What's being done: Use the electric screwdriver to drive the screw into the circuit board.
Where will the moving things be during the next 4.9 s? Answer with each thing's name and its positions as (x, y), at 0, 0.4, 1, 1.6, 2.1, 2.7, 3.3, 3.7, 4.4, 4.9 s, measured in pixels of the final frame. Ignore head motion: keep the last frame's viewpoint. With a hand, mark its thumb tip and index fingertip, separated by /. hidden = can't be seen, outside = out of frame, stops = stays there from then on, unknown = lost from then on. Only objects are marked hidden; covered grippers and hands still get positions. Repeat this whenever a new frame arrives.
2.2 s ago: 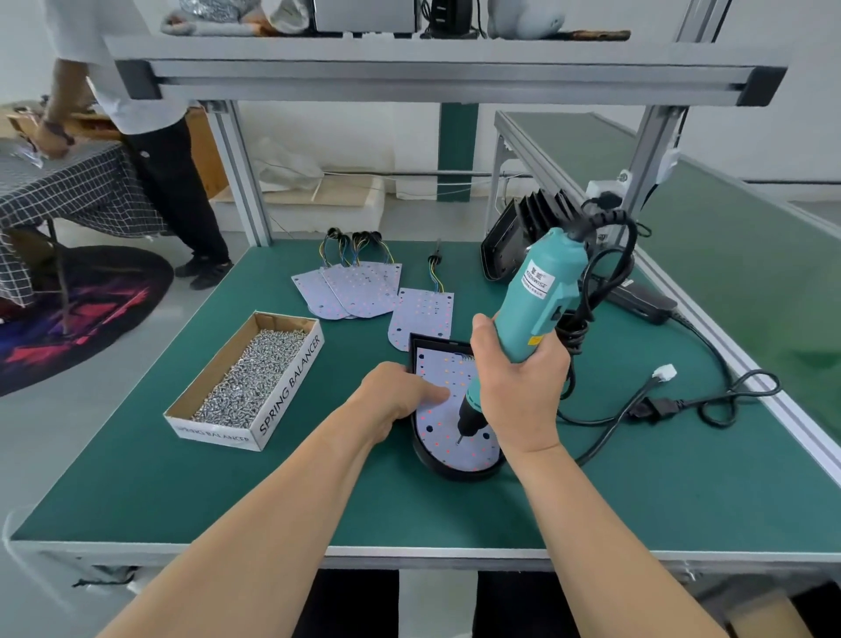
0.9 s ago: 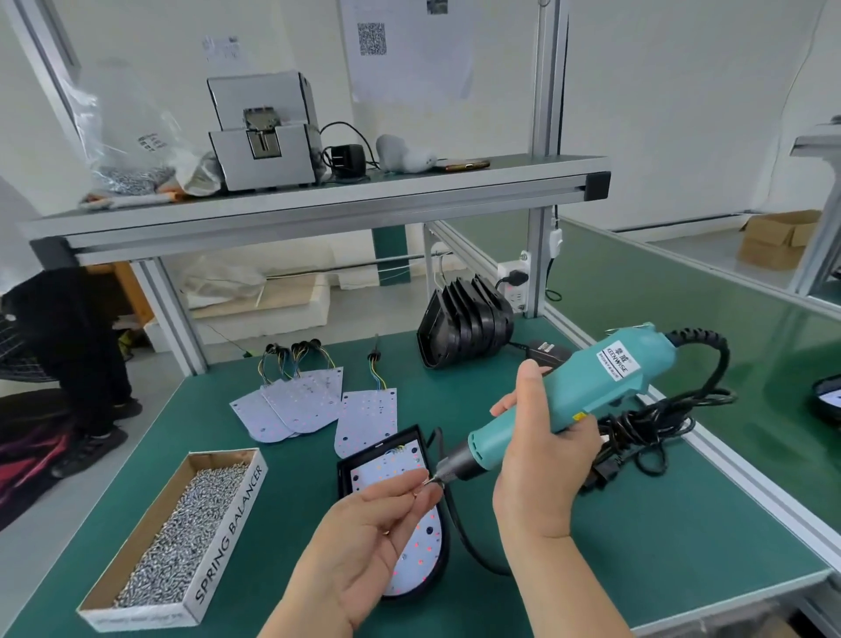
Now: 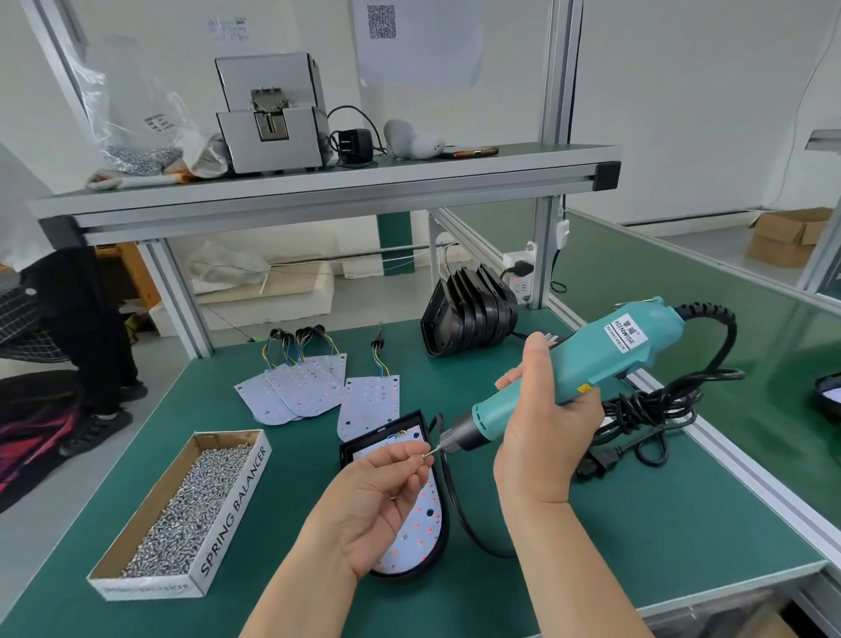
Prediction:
teal electric screwdriver: (568, 372) (565, 368) (562, 370) (478, 321) (409, 337) (391, 345) (376, 348) (461, 283) (561, 396) (542, 389)
black casing with fitted circuit board: (405, 506) (405, 506) (405, 506) (392, 497) (405, 497) (404, 497) (402, 501) (409, 493) (396, 461) (399, 469)
small silver screw: (427, 454) (427, 454) (428, 451) (387, 430) (365, 449) hidden hidden hidden hidden hidden
left hand: (425, 469)/(430, 453) (424, 469)/(429, 452) (424, 468)/(427, 453) (356, 472)/(334, 500) (395, 481)/(392, 472) (395, 479)/(394, 469) (395, 480)/(390, 474) (393, 481)/(391, 473) (373, 456)/(374, 460) (377, 458)/(378, 463)
right hand: (537, 336)/(536, 354) (533, 333)/(534, 351) (539, 333)/(540, 350) (445, 301)/(445, 318) (376, 330)/(390, 351) (359, 341)/(375, 359) (347, 351)/(366, 367) (420, 273)/(431, 294) (547, 375)/(564, 389) (602, 460)/(613, 503)

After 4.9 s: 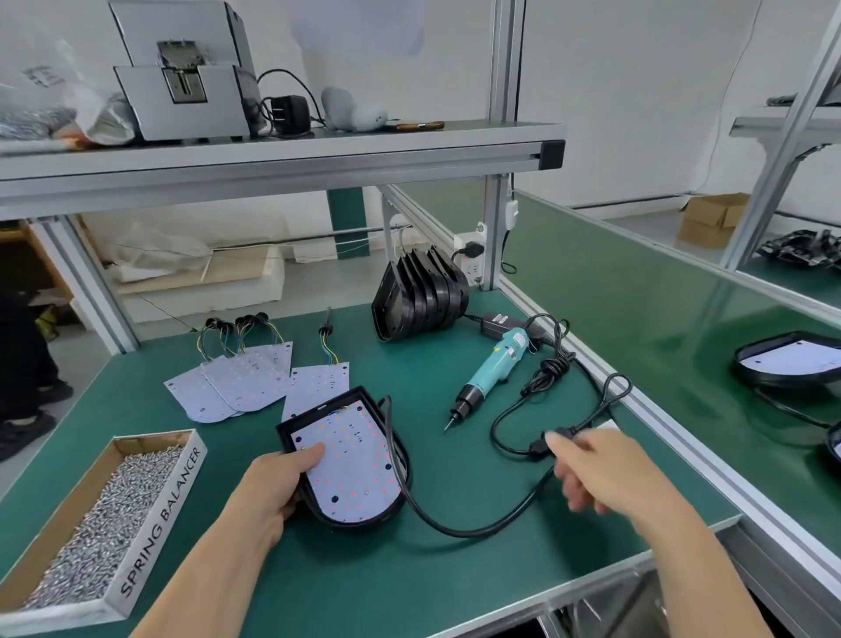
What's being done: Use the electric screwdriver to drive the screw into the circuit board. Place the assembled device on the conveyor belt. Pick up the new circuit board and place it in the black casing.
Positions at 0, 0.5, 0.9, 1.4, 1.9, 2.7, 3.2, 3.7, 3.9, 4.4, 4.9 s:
black casing with fitted circuit board: (347, 460) (388, 475) (402, 473) (448, 452) hidden hidden hidden (745, 362) (745, 362) (745, 362) hidden
black plastic casing: (389, 304) (389, 304) (389, 304) (389, 304) (389, 304) (389, 304) (389, 304) (389, 304) (389, 304) (386, 302) (364, 342)
left hand: (325, 450)/(327, 455) (364, 451)/(364, 451) (350, 406)/(366, 446) (337, 423)/(366, 454) unknown
right hand: (549, 436)/(559, 477) (433, 449)/(449, 485) (436, 480)/(452, 491) (475, 465)/(475, 469) unknown

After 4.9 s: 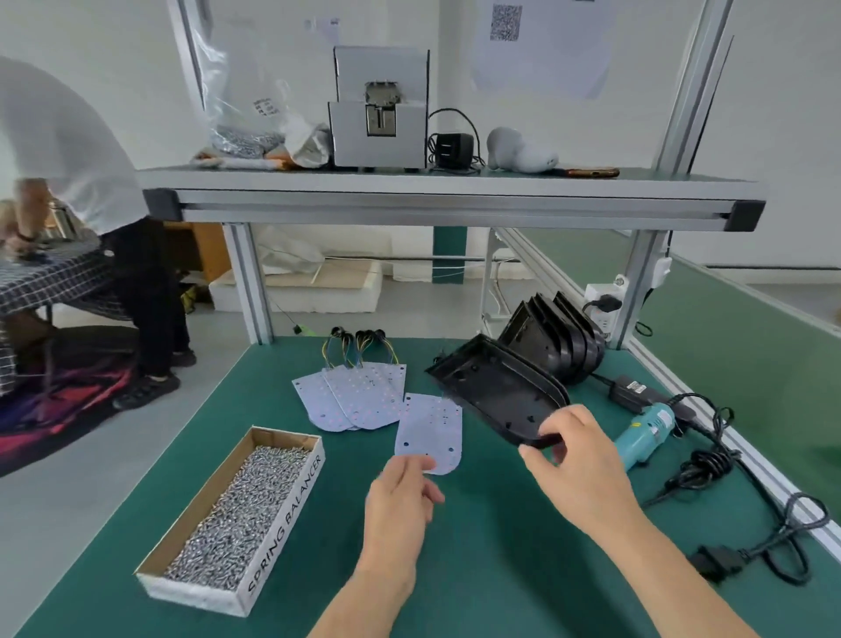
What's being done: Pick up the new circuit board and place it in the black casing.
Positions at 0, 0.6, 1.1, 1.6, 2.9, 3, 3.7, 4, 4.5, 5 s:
black plastic casing: (501, 389) (444, 483) (462, 481) (486, 466) (544, 631) stops
white LED circuit board with cable: (430, 431) (430, 431) (430, 431) (436, 425) (703, 509) (713, 464) (510, 358) (454, 356) (372, 437) (349, 438)
left hand: (412, 474)/(437, 469) (269, 482)/(297, 461) (436, 389)/(424, 378) (449, 410)/(423, 398) (605, 440)/(630, 442) (614, 412)/(629, 404) (462, 303)/(451, 259) (403, 313)/(400, 281) (326, 422)/(329, 410) (313, 470)/(316, 459)
right hand: (524, 446)/(539, 443) (516, 535)/(517, 526) (531, 529)/(519, 529) (539, 522)/(519, 531) unknown

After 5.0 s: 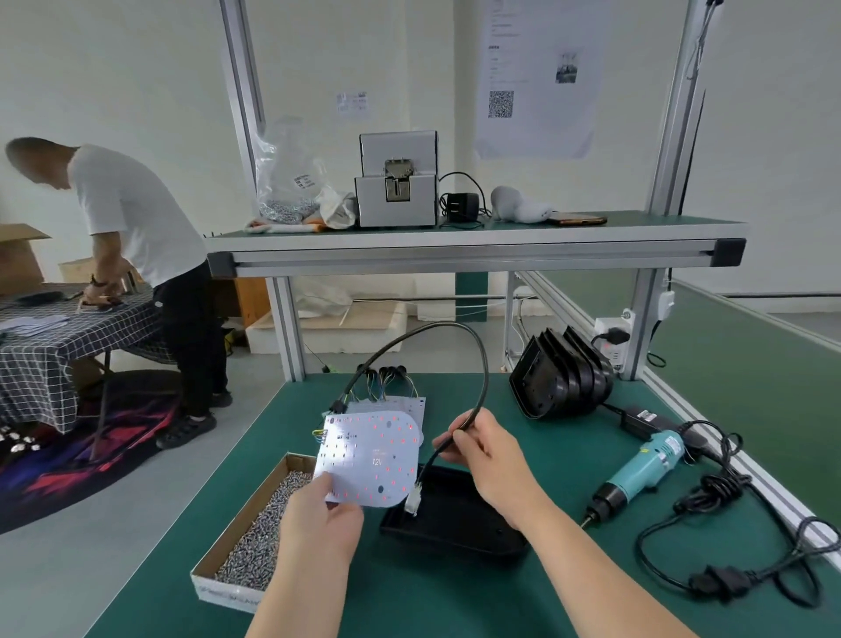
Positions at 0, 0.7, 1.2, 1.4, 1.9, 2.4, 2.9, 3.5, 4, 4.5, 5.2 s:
black plastic casing: (453, 516) (453, 516) (383, 553) (373, 620) (461, 536) (495, 499) (430, 480) (487, 497) (492, 506) (482, 528) (490, 531)
white LED circuit board with cable: (369, 458) (457, 525) (485, 532) (491, 525) (481, 501) (463, 496) (392, 483) (428, 495) (430, 512) (431, 515) (440, 524)
left hand: (339, 488)/(341, 477) (411, 501)/(413, 494) (439, 482)/(454, 477) (448, 471)/(462, 462) (438, 437)/(453, 433) (430, 426)/(457, 422) (370, 418)/(406, 421) (404, 423)/(435, 427) (408, 429)/(434, 432) (411, 427)/(435, 427) (432, 437)/(453, 432)
right hand: (462, 434)/(452, 437) (469, 459)/(465, 467) (515, 438)/(505, 439) (523, 421)/(513, 426) (532, 402)/(509, 391) (483, 460)/(471, 463) (566, 418)/(557, 407) (481, 395)/(469, 372) (480, 383)/(468, 349) (472, 430)/(476, 439) (484, 440)/(497, 428)

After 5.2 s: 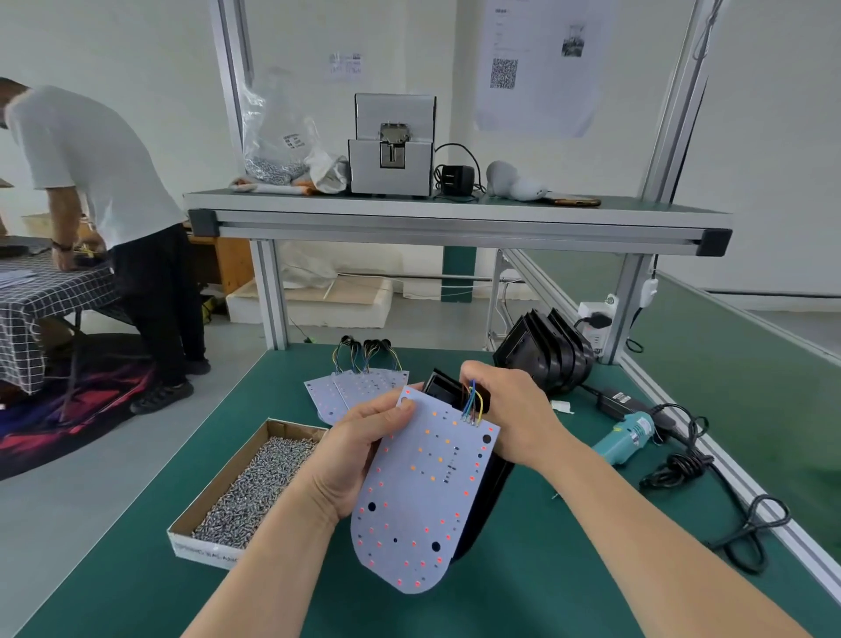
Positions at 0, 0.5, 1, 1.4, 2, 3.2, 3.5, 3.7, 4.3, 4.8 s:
black plastic casing: (486, 480) (496, 487) (486, 462) (432, 456) (435, 468) (446, 483) (444, 486) (445, 487) (423, 487) (406, 501)
white LED circuit board with cable: (420, 489) (430, 495) (424, 470) (432, 451) (439, 465) (444, 480) (442, 483) (443, 484) (436, 500) hidden
left hand: (417, 406)/(438, 403) (425, 410)/(446, 404) (414, 397)/(429, 400) (394, 393)/(414, 376) (414, 415)/(418, 393) (434, 426)/(428, 397) (434, 426)/(430, 407) (438, 429)/(427, 415) (404, 469)/(411, 437) (371, 476)/(391, 448)
right hand: (467, 412)/(481, 401) (468, 414)/(482, 406) (489, 379)/(478, 355) (484, 411)/(470, 353) (502, 393)/(487, 342) (484, 415)/(484, 424) (485, 422)/(484, 431) (481, 428)/(484, 440) (476, 460)/(464, 441) (461, 456)/(460, 474)

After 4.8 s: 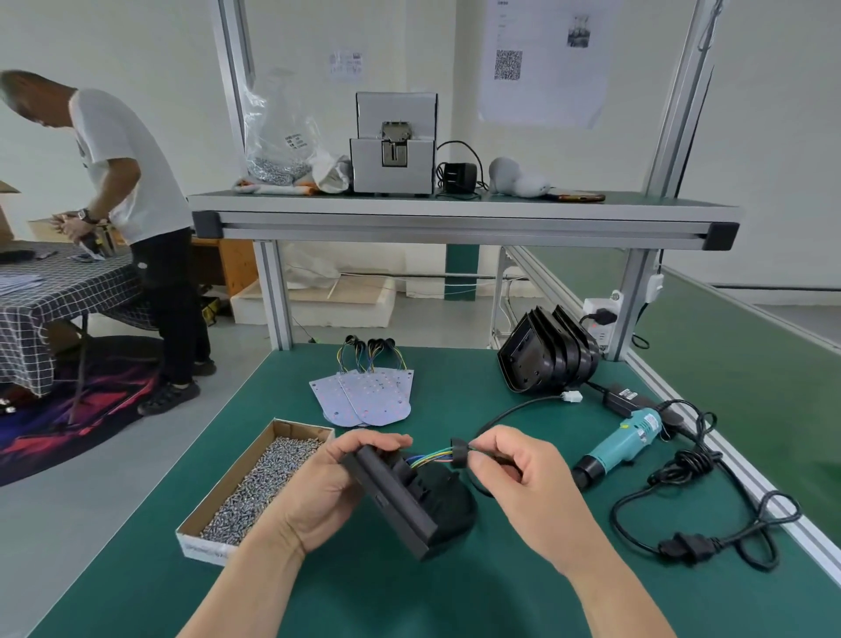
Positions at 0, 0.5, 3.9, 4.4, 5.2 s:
black plastic casing: (413, 500) (425, 561) (413, 443) (409, 454) (457, 485)
left hand: (377, 476)/(397, 447) (421, 482)/(447, 426) unknown
right hand: (467, 454)/(467, 473) (429, 464)/(429, 481) (478, 425)/(463, 399) (477, 433)/(478, 385) (554, 393)/(533, 387)

